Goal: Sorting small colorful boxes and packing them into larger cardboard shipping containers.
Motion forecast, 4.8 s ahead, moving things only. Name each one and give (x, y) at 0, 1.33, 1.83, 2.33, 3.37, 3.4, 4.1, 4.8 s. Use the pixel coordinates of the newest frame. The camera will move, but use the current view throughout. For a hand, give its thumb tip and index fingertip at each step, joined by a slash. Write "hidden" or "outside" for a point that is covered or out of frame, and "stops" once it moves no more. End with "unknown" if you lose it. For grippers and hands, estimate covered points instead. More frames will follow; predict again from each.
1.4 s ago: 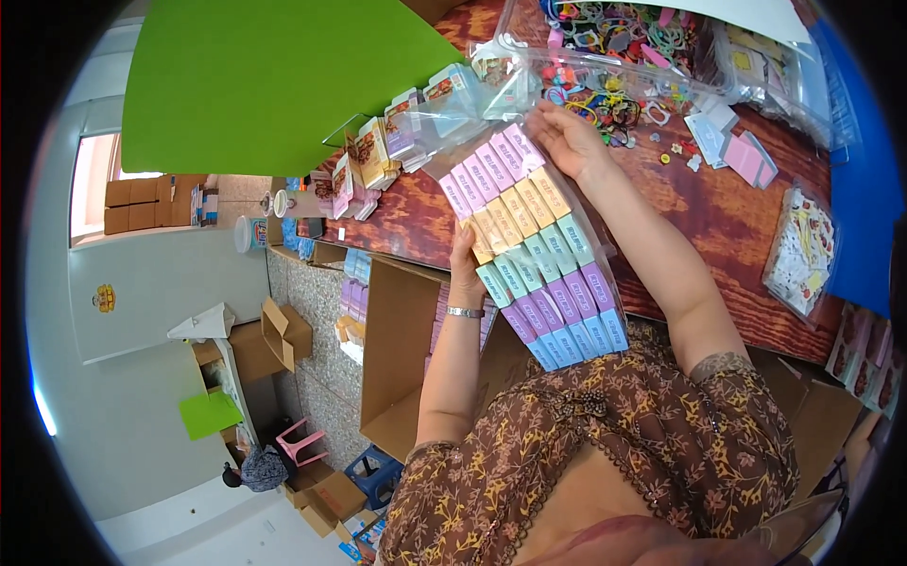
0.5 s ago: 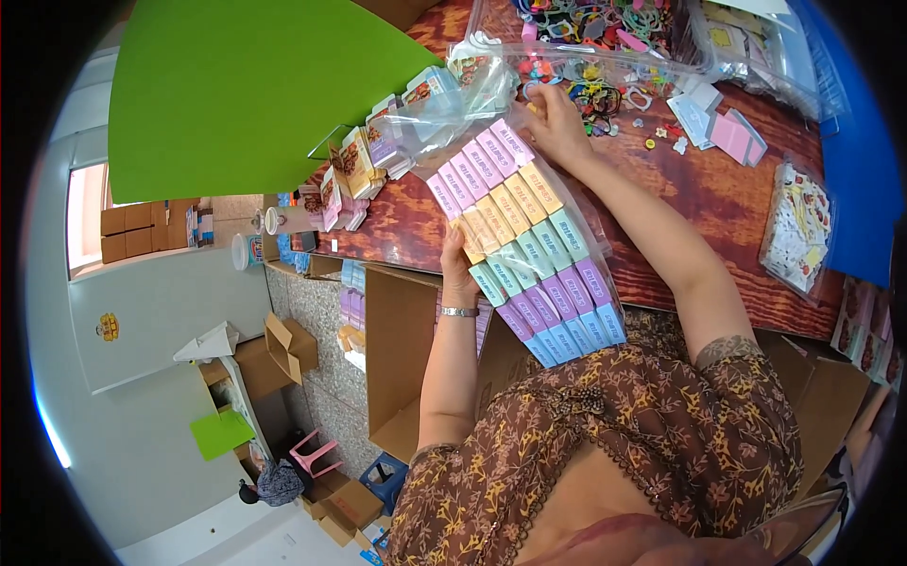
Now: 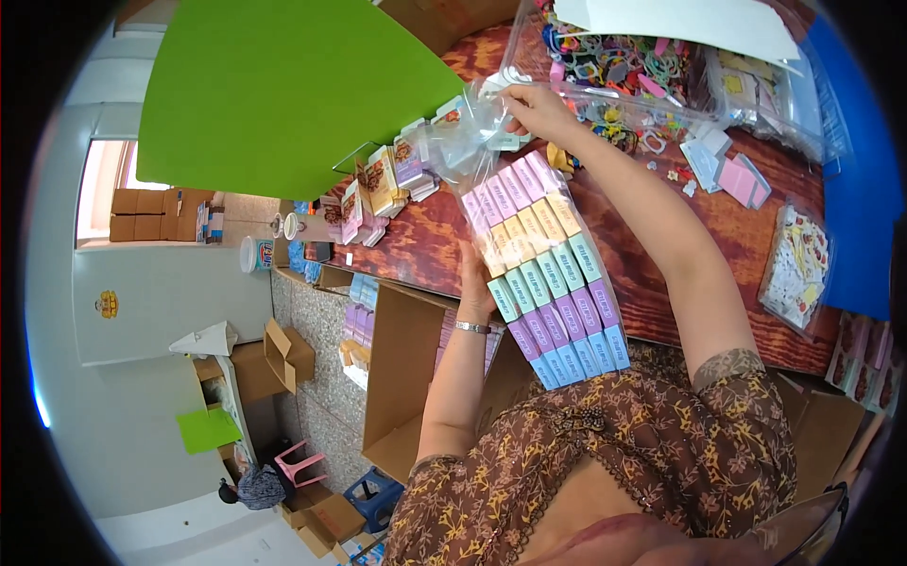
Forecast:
clear plastic bag: (472, 134) (760, 415) outside hidden hidden hidden hidden hidden
clear plastic bag: hidden hidden hidden hidden (802, 81) (802, 79) hidden (673, 146)
left hand: (459, 238)/(496, 222) (707, 312)/(733, 295) (722, 265)/(734, 251) (735, 299)/(745, 288) (649, 248)/(653, 235) (651, 249)/(655, 237) (738, 237)/(729, 174) (569, 84)/(581, 101)
right hand: (502, 103)/(497, 102) (738, 428)/(757, 415) outside unknown

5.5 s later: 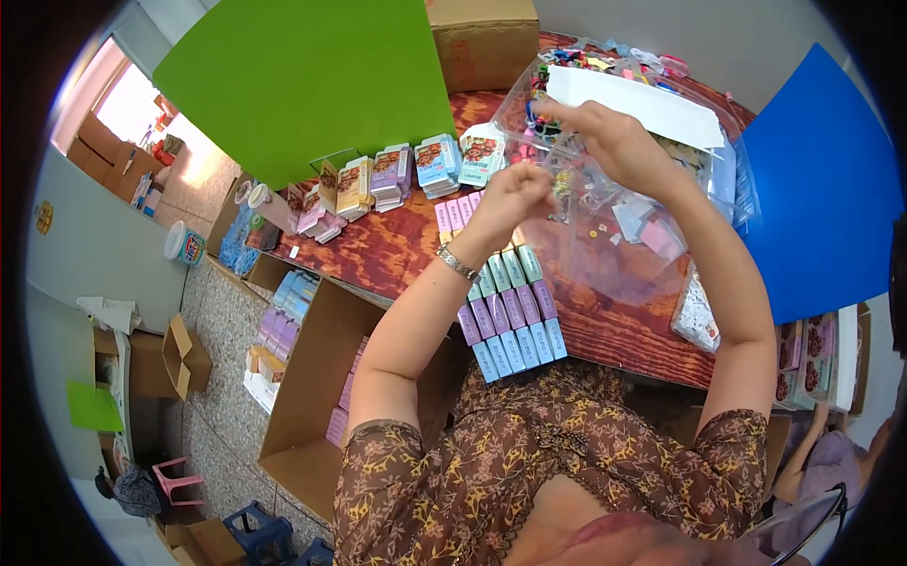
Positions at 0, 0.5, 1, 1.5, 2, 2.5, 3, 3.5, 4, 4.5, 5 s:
clear plastic bag: (609, 226) (567, 230) (558, 242) (545, 239) (523, 256) (527, 254) (342, 70) (451, 156) (461, 156) (444, 168) (460, 166)
left hand: (544, 177)/(545, 179) (464, 143)/(476, 163) (457, 155)/(473, 162) (425, 159)/(450, 163) (432, 197)/(438, 210) (408, 196)/(412, 187) (319, 151)/(276, 79) (401, 193)/(401, 157) (411, 188)/(394, 169) (437, 192)/(432, 192) (435, 207)/(436, 202)
right hand: (584, 137)/(549, 117) (568, 153)/(564, 153) (517, 207)/(479, 186) (537, 166)/(514, 142) (510, 240)/(506, 238) (534, 247)/(526, 245) (352, 12)/outside (458, 198)/(458, 184) (452, 179)/(453, 159) (457, 194)/(443, 167) (502, 168)/(496, 165)

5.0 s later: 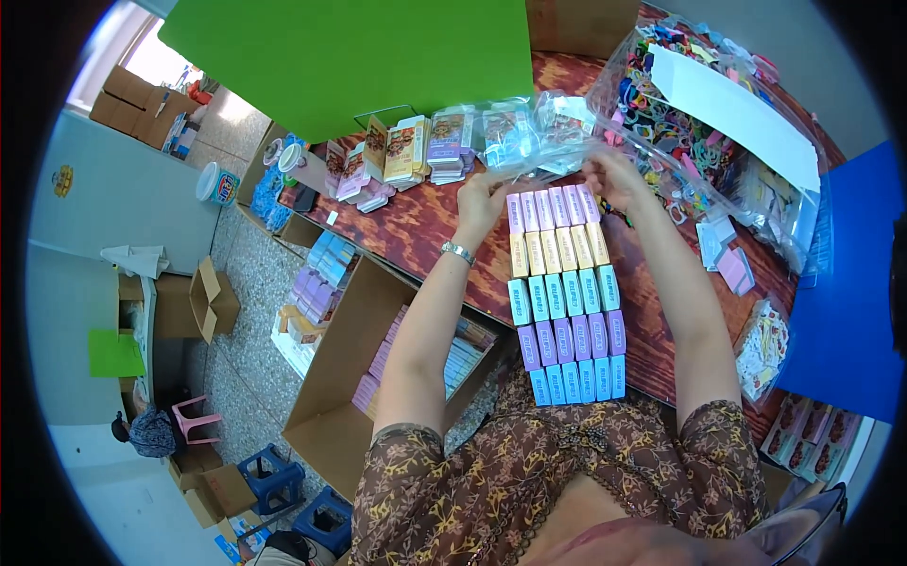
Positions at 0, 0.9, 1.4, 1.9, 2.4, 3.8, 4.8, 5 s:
clear plastic bag: (539, 141) (536, 148) (536, 149) (532, 153) (531, 153) (554, 269) (556, 277) (559, 278)
left hand: (505, 186)/(505, 180) (497, 203)/(501, 202) (496, 209)/(500, 211) (496, 226)/(494, 233) (499, 211)/(468, 191) (500, 361)/(502, 356) (525, 283)/(531, 258) (529, 305)/(527, 259)
right hand: (587, 153)/(580, 147) (575, 189)/(574, 185) (584, 201)/(583, 200) (594, 217)/(590, 195) (590, 193)/(592, 173) (640, 356)/(631, 355) (571, 294)/(563, 275) (606, 259)/(602, 233)

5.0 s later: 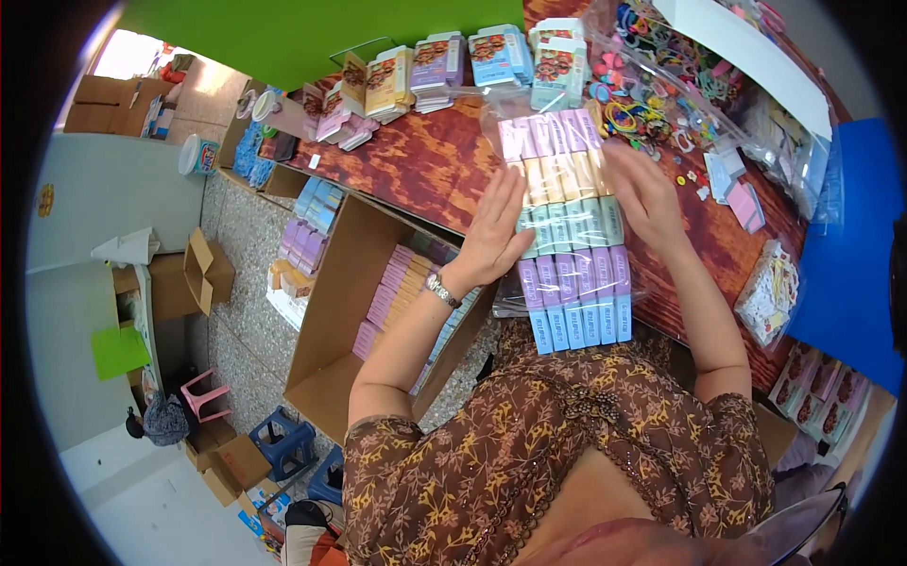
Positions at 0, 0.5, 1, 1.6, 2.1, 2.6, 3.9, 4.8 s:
display box of pastel cartons: (568, 229) (562, 231) (566, 223) (562, 233) (565, 226) (567, 245) (542, 234) (560, 219)
clear plastic bag: (563, 201) (558, 210) (562, 209) (561, 229) (563, 223) (564, 241) (537, 229) (562, 223)
stack of flat mint-green cartons: (558, 71) (558, 71) (558, 71) (558, 71) (558, 71) (558, 71) (549, 46) (568, 59)
left hand: (530, 232)/(526, 181) (534, 224)/(504, 179) (524, 216)/(496, 183) (560, 331)/(525, 271) (506, 253)/(498, 225) (553, 286)/(515, 235) (538, 305)/(494, 247) (545, 252)/(503, 219)
right hand: (613, 181)/(607, 153) (589, 186)/(596, 147) (606, 185)/(615, 150) (613, 293)/(620, 244) (639, 242)/(638, 207) (604, 264)/(613, 215) (558, 66)/(556, 33) (612, 224)/(608, 186)

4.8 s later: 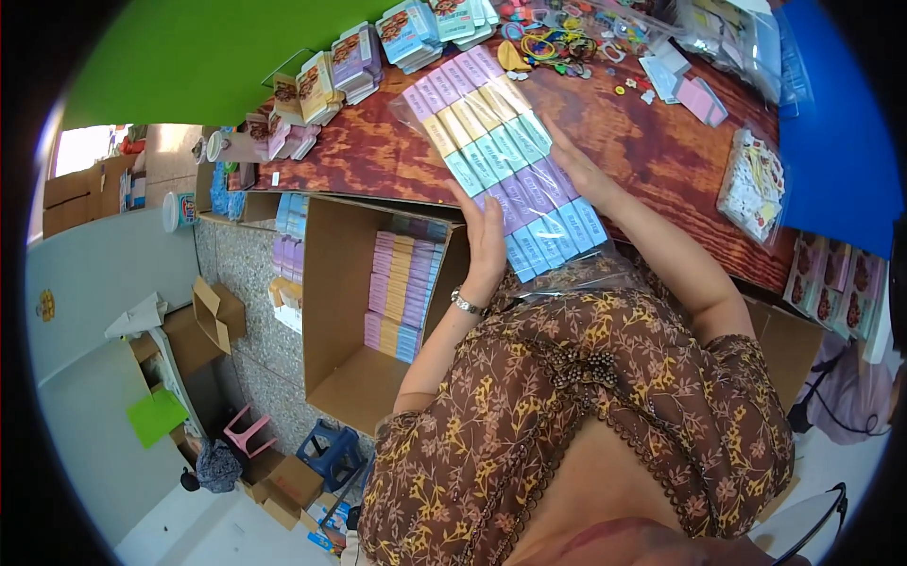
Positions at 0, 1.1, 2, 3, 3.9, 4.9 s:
display box of pastel cartons: (500, 160) (535, 159) (544, 175) (606, 127) (614, 121) (614, 121)
clear plastic bag: (500, 163) (533, 170) (550, 188) (593, 104) (636, 107) (611, 119)
left hand: (491, 195)/(446, 176) (543, 278)/(505, 233) (502, 252)/(501, 246) (465, 23)/(464, 34) outside outside
right hand: (548, 148)/(540, 115) (593, 240)/(595, 188) (577, 250)/(595, 192) (675, 8)/(670, 12) (770, 119)/(801, 24) outside

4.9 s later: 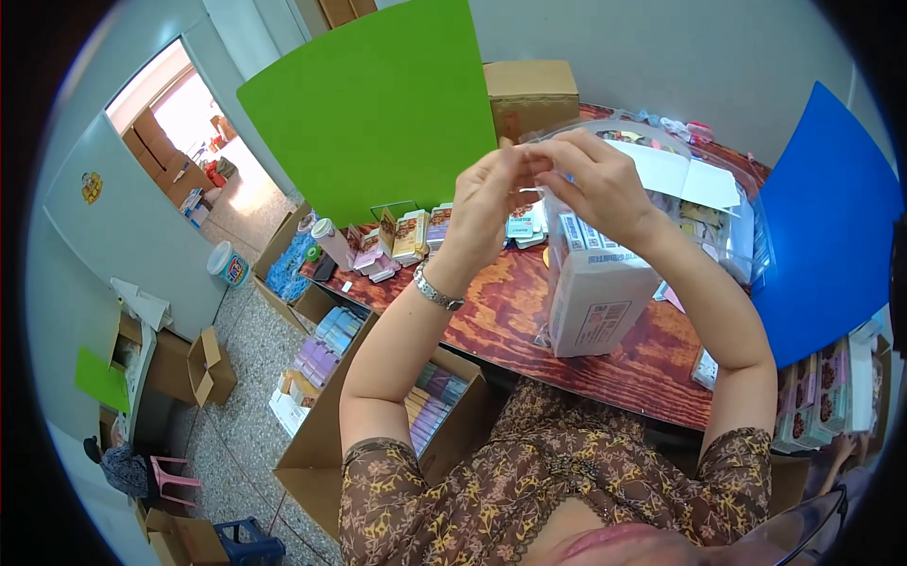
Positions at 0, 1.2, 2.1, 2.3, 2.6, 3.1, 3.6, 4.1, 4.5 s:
clear plastic bag: (594, 262) (602, 258) (600, 253) (603, 260) (603, 253) (604, 243) (604, 240) (603, 260) (597, 271)
thin adhesive backing strip: (609, 125) (652, 160) hidden hidden hidden hidden hidden hidden hidden
left hand: (519, 151)/(538, 153) (516, 158)/(521, 161) (516, 151)/(522, 152) (521, 155)/(527, 155) (518, 154)/(525, 153) (616, 347)/(637, 322) (608, 301)/(625, 248) (596, 276)/(612, 247) (595, 274)/(600, 256)
right hand: (546, 175)/(536, 151) (733, 148)/(716, 141) (689, 313)/(678, 296) (624, 146)/(604, 111) (593, 124)/(589, 108) (590, 122)/(602, 113) (592, 132)/(601, 122) (618, 209)/(613, 201) (613, 266)/(610, 256)

